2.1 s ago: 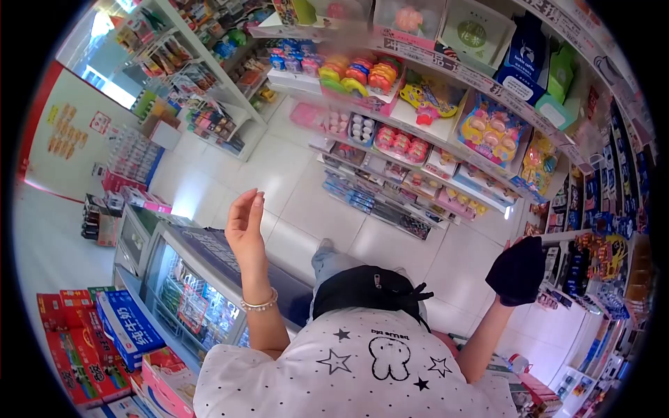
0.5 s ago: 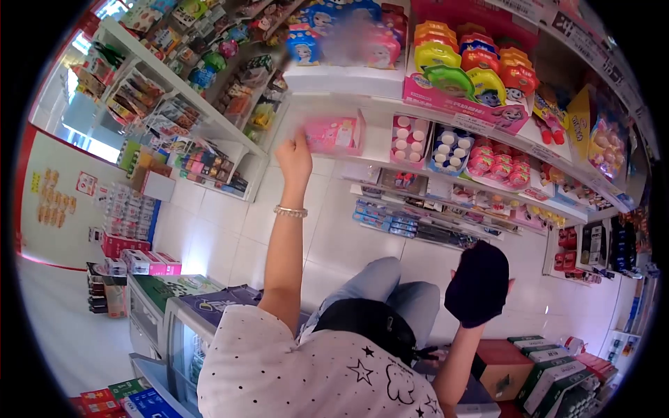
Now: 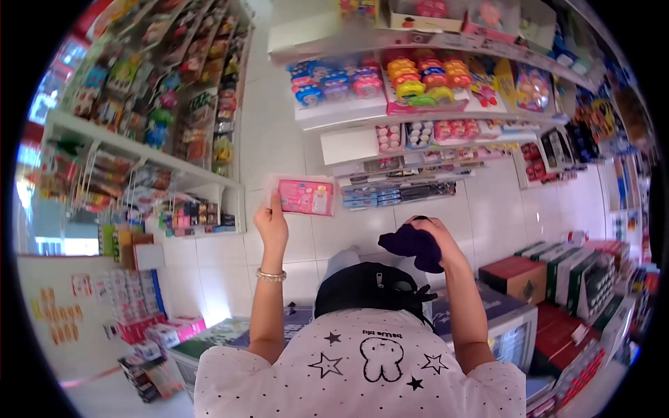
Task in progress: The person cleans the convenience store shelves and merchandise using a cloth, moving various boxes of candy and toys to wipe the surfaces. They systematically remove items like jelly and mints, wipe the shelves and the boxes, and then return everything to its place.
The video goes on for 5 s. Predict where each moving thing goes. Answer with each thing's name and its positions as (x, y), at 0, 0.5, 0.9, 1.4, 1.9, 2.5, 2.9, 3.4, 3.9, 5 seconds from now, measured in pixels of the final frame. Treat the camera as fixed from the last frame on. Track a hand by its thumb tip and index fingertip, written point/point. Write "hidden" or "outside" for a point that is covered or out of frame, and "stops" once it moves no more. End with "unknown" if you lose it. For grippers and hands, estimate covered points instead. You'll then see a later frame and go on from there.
dark purple cloth: (413, 246) (416, 361) (367, 394) (364, 392) (364, 392) (364, 392) (364, 392) (364, 392) (364, 392) hidden
flat pink candy box: (304, 196) (429, 303) (431, 378) (418, 382) (418, 382) (418, 382) (418, 382) (418, 382) (418, 382) hidden
pink box of white-capped mint bottles: (389, 137) (389, 137) (389, 137) (389, 137) (389, 137) (324, 141) (317, 172) (503, 314) (483, 374) (491, 358)
blue box of white-capped mint bottles: (419, 134) (419, 134) (419, 134) (419, 134) (419, 134) (405, 130) (414, 159) (493, 356) (472, 393) (501, 367)
left hand: (277, 192)/(285, 205) (435, 286)/(419, 290) (442, 369)/(447, 366) (443, 362)/(455, 352) (383, 137)/(376, 134) (313, 127)/(318, 125) (304, 171)/(313, 166) (495, 302)/(500, 302) (479, 367)/(487, 365) (435, 132)/(429, 119)
right hand: (413, 226)/(402, 225) (425, 361)/(432, 364) (364, 391)/(372, 398) (418, 378)/(423, 381) (418, 168)/(431, 158) (395, 146)/(401, 143) (403, 192)/(409, 192) (465, 346)/(466, 350) (457, 377)/(455, 380) (493, 158)/(513, 151)

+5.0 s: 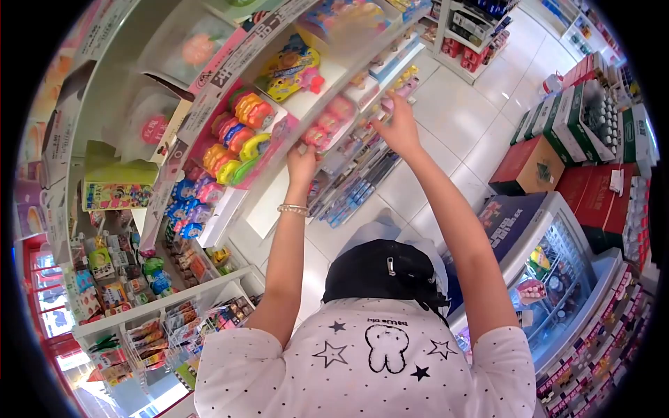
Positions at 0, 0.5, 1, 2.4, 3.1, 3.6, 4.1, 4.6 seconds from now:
box of pink jelly cups: (329, 122) (313, 142) (267, 201) (229, 287) (249, 313) (260, 324) (262, 331) (273, 295)
narrow white lollipop display box: (374, 104) (361, 90) (349, 100) hidden (214, 236) (208, 240) (210, 279) (279, 236)
left hand: (312, 145)/(302, 136) (289, 157)/(293, 156) (243, 216)/(241, 213) (238, 304)/(238, 294) (260, 332)/(258, 322) (271, 342)/(268, 334) (275, 349)/(269, 341) (267, 319)/(262, 304)
right hand: (376, 120)/(391, 94) (351, 104)/(374, 74) (339, 112)/(362, 87) (268, 205)/(280, 193) (248, 239)/(252, 226) (237, 247)/(230, 231) (240, 281)/(228, 259) (324, 255)/(314, 216)

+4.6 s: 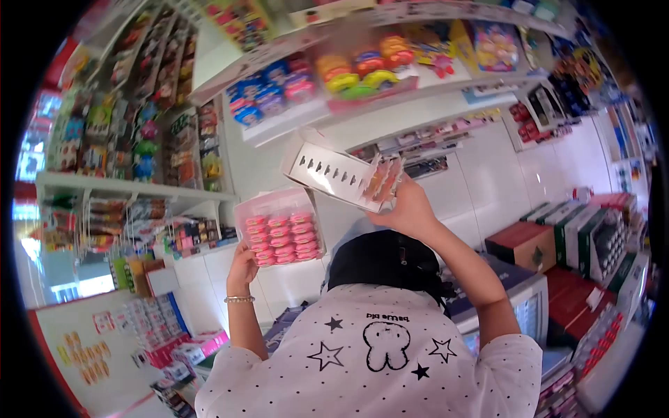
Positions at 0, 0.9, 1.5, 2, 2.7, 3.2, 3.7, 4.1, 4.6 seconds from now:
box of pink jelly cups: (280, 230) (520, 287) (515, 333) stops
narrow white lollipop display box: (341, 173) (524, 369) (504, 366) stops
wide blue and white lollipop display box: (489, 94) (489, 94) (489, 94) (489, 94) (498, 92) (516, 90) (527, 88) (519, 91) (484, 90)
left hand: (258, 252)/(261, 234) (514, 273)/(517, 274) (510, 324)/(516, 322) (518, 322)/(521, 315) (457, 78)/(456, 76) (492, 83)/(492, 81) (507, 89)/(500, 82) (492, 85)/(484, 80) (431, 79)/(425, 78)
right hand: (375, 214)/(384, 174) (510, 371)/(512, 380) (492, 365)/(493, 374) (489, 381)/(488, 389) (524, 91)/(524, 89) (530, 86)/(526, 84) (537, 86)/(534, 82) (528, 88)/(525, 85) (509, 88)/(508, 83)

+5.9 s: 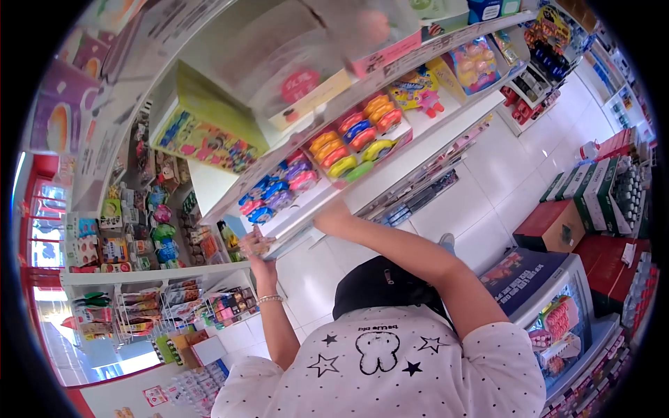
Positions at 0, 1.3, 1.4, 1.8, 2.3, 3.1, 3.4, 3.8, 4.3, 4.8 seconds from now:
dark purple cloth: (428, 401) (428, 401) (432, 398) (366, 412) (431, 411) (327, 215) (325, 201) (336, 189) (286, 169) (367, 167)
wide blue and white lollipop display box: (274, 240) (465, 303) (467, 333) (435, 410) outside stops
left hand: (246, 249)/(253, 238) (439, 294)/(439, 285) (456, 321)/(457, 309) (442, 407)/(446, 401) (460, 396)/(454, 398) (277, 266)/(287, 256) (323, 219)/(316, 196) (356, 205)/(366, 191) (301, 163)/(292, 154) (393, 180)/(399, 165)
right hand: (315, 216)/(314, 210) (450, 399)/(460, 409) (434, 401)/(445, 414) outside outside (319, 213)/(320, 203) (360, 226)/(375, 207) (403, 237)/(414, 225) (369, 220)/(387, 200) (373, 227)/(397, 203)

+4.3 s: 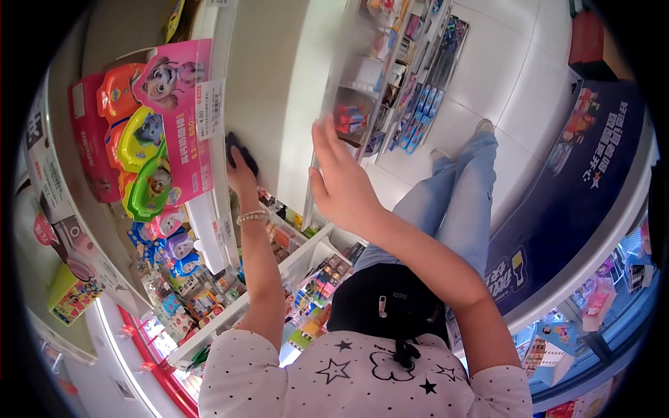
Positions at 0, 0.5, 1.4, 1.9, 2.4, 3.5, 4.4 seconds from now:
dark purple cloth: (241, 157) (297, 82) hidden outside outside (258, 183) outside
left hand: (236, 148)/(227, 145) (309, 90)/(303, 63) unknown
right hand: (315, 172)/(320, 125) (324, 181)/(336, 119) (327, 170)/(341, 100) (324, 179)/(339, 105) (323, 177)/(337, 104) (305, 151)/(335, 101) (328, 147)/(341, 95)

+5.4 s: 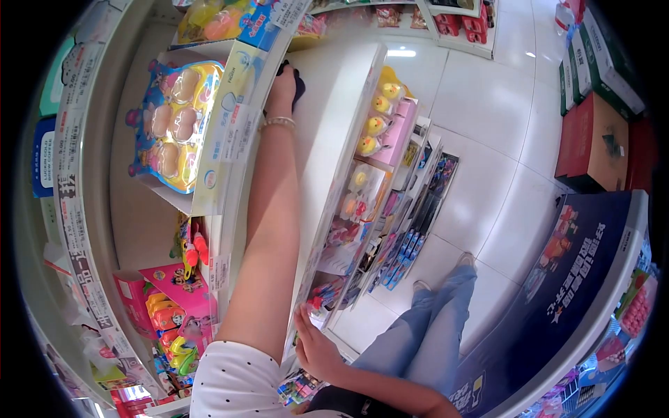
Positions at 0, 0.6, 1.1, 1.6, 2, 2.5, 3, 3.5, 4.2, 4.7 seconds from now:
dark purple cloth: (290, 88) (349, 63) (347, 63) (298, 107) (305, 110) (314, 113) (249, 272) (250, 319) (279, 271) (270, 378)
left hand: (291, 66)/(276, 66) (352, 67)/(355, 37) (347, 64)/(352, 33) (294, 80)/(293, 66) (266, 96)/(256, 87) (298, 89)/(288, 79) (240, 256)/(234, 249) (234, 309)/(224, 304) (283, 265)/(277, 252) (263, 373)/(261, 367)
right hand: (300, 341)/(299, 311) (388, 77)/(386, 50) (375, 78)/(384, 47) (368, 87)/(381, 54) (357, 95)/(373, 60) (357, 94)/(371, 61) (366, 93)/(379, 58) (361, 96)/(377, 58) (358, 86)/(371, 54) (357, 82)/(383, 39)

